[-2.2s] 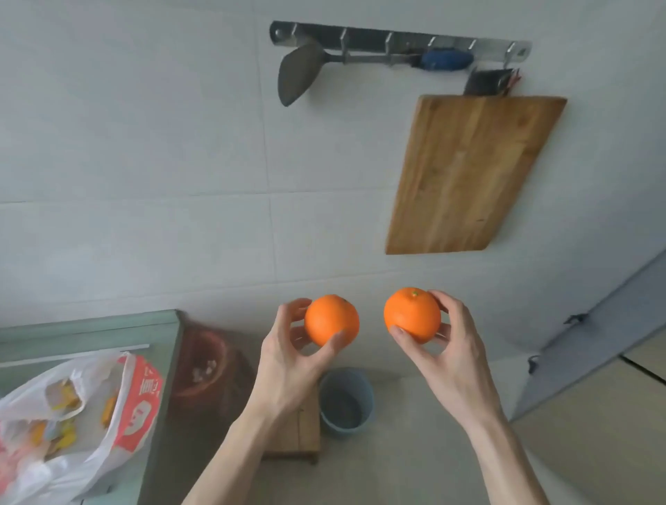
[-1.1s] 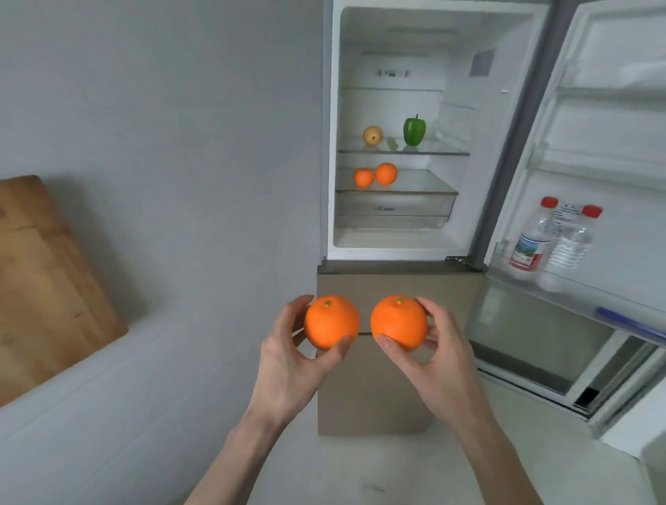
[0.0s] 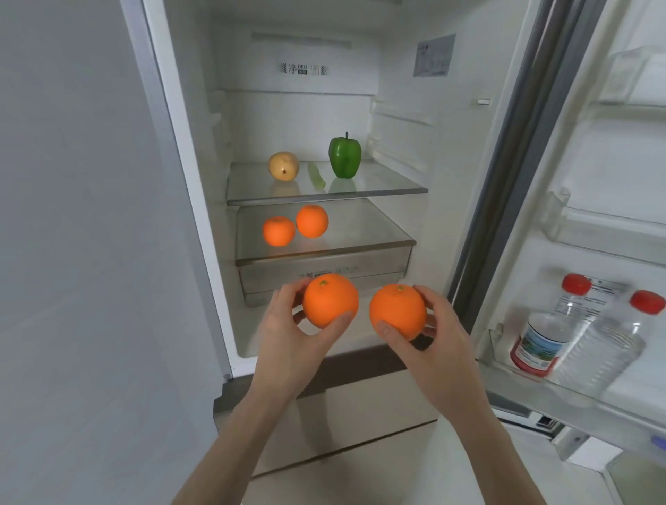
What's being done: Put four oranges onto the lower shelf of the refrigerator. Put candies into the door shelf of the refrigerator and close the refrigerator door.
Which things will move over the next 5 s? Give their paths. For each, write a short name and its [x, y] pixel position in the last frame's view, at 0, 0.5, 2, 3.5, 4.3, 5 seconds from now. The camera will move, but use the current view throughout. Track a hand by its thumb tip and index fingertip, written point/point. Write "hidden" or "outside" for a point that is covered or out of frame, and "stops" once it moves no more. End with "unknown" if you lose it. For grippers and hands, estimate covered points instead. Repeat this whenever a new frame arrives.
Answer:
orange: [331, 301] [353, 235] [362, 217] hidden hidden hidden
orange: [398, 311] [401, 237] [392, 215] hidden hidden hidden
left hand: [352, 319]/[319, 281] [368, 244]/[341, 221] [363, 236]/[343, 216] unknown
right hand: [380, 333]/[413, 287] [388, 245]/[412, 223] [385, 228]/[410, 212] unknown

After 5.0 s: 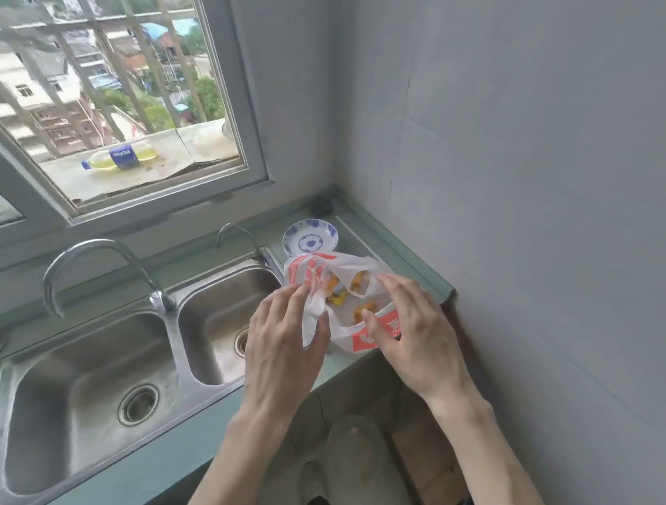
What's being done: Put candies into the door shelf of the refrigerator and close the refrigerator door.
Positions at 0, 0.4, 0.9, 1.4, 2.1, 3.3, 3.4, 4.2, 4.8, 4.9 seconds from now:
yellow-wrapped candies: [337, 298] [337, 298] [337, 298] [337, 298] [337, 298] [355, 284] [351, 289] [329, 280] [318, 277] [326, 279]
gold-wrapped candies: [364, 310] [364, 310] [364, 310] [364, 310] [364, 310] [373, 295] [368, 297] [349, 311] [357, 281] [355, 273]
left hand: [321, 316]/[306, 288] [317, 282]/[315, 268] [333, 281]/[336, 266] [330, 267]/[337, 258] [334, 256]/[336, 252] [345, 284]/[348, 283] [344, 292]/[344, 290] [328, 272]/[332, 273] [325, 277]/[324, 276] [328, 281]/[333, 270]
right hand: [367, 308]/[378, 277] [356, 294]/[350, 281] [366, 273]/[365, 258] [366, 270]/[367, 251] [353, 272]/[363, 274] [374, 287]/[376, 284] [371, 290]/[371, 287] [347, 305]/[354, 302] [347, 277]/[348, 269] [351, 268]/[346, 256]

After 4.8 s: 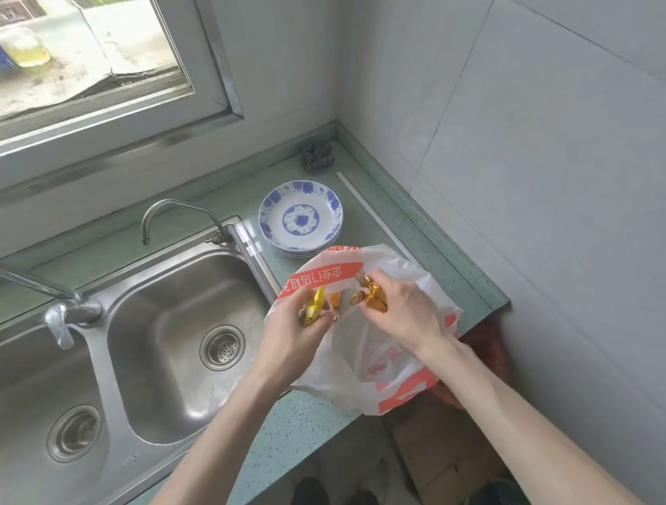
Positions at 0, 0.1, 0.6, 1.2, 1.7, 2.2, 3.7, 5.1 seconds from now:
yellow-wrapped candies: [315, 305] [328, 301] [311, 285] [319, 282] [309, 285] [328, 296] [402, 335] hidden
gold-wrapped candies: [373, 294] [369, 280] [376, 265] [340, 289] [347, 299] [386, 286] [529, 352] hidden
white and red plastic bag: [362, 328] [363, 328] [357, 318] [365, 315] [368, 315] [354, 323] [372, 345] hidden
left hand: [329, 310]/[327, 309] [331, 310]/[340, 290] [301, 294]/[318, 273] [328, 279]/[329, 275] [313, 285]/[315, 269] [319, 304]/[316, 303] [468, 324]/[441, 308] unknown
right hand: [363, 300]/[364, 285] [369, 285]/[361, 262] [380, 267]/[379, 252] [332, 290]/[340, 280] [343, 302]/[352, 291] [379, 282]/[390, 281] [515, 312]/[508, 316] unknown

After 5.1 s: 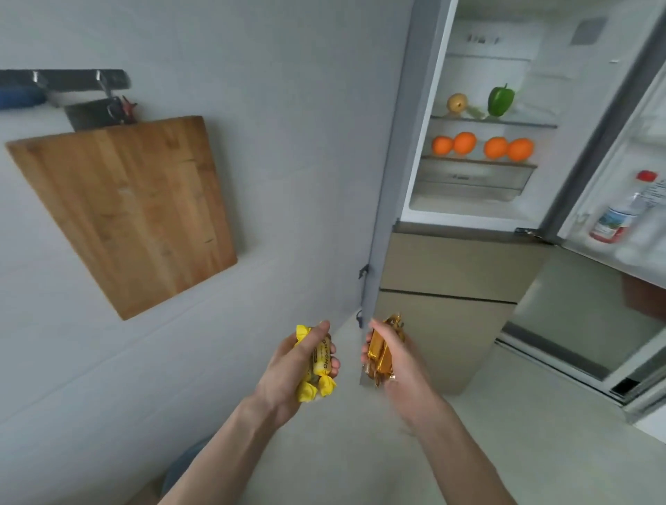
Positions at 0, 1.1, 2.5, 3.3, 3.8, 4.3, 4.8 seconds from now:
yellow-wrapped candies: [315, 362] [527, 229] outside outside outside stops
gold-wrapped candies: [382, 350] [585, 255] outside outside outside outside outside
left hand: [331, 323]/[331, 345] [548, 216]/[541, 224] outside outside outside outside outside
right hand: [367, 321]/[367, 334] [581, 226]/[574, 232] outside outside outside outside outside

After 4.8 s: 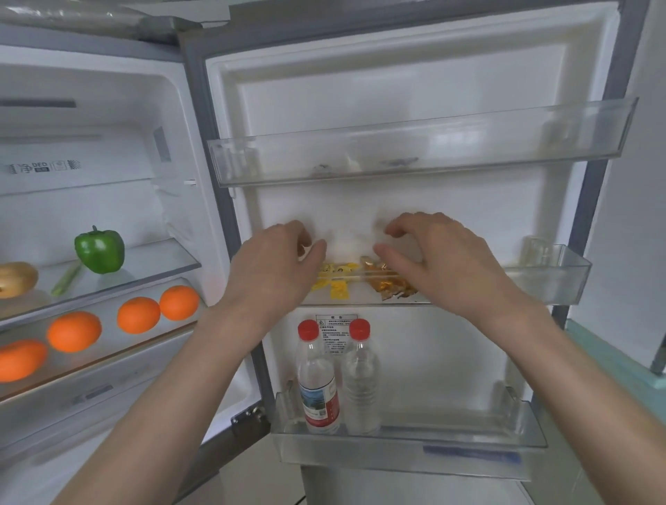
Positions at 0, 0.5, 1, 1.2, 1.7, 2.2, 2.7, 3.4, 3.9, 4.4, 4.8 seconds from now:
refrigerator door: [406, 239] [406, 239] [406, 239] [406, 239] [406, 239] [406, 239] [423, 243] [424, 311] [228, 370] [69, 322] [23, 281]
left hand: [320, 238]/[310, 244] [329, 331]/[306, 292] [348, 491]/[303, 417] outside/[356, 446] [535, 451]/[476, 425] [640, 345]/[573, 306] [664, 333]/[607, 291] outside unknown
right hand: [379, 244]/[387, 234] [386, 327]/[403, 269] [510, 490]/[503, 379] outside/[530, 396] [637, 426]/[579, 361] [618, 284]/[602, 239] [638, 306]/[604, 258] outside unknown

